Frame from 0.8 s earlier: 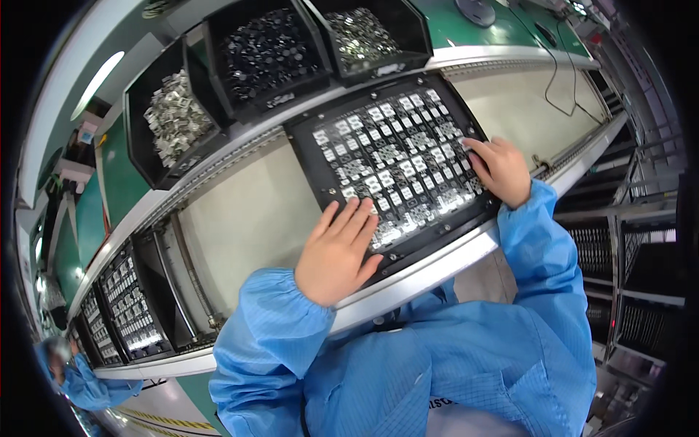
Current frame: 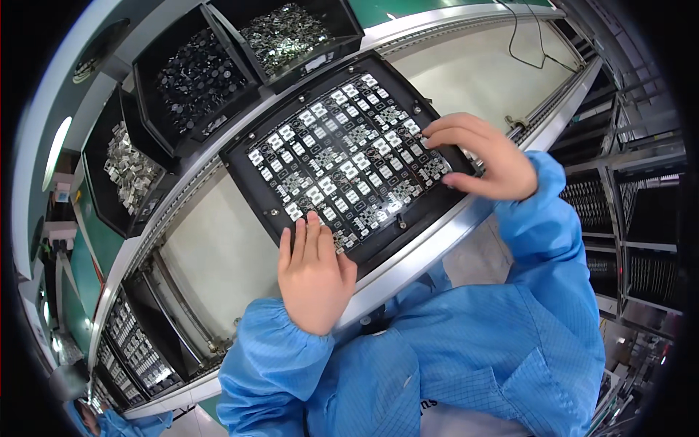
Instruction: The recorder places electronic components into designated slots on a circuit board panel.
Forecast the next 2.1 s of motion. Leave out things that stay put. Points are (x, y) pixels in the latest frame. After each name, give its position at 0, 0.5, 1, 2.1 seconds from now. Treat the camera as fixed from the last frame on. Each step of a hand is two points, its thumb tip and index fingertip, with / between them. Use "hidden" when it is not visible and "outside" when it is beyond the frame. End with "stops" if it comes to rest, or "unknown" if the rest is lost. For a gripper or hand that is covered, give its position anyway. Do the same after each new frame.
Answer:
black carrier tray with circuit board panel: (347, 166) (344, 171) (339, 178) (334, 173)
left hand: (337, 256)/(326, 230) (258, 168)/(243, 144) (266, 171)/(263, 145) (276, 241)/(244, 204)
right hand: (448, 182)/(429, 148) (452, 164)/(427, 148) (318, 104)/(314, 92) (352, 77)/(356, 76)

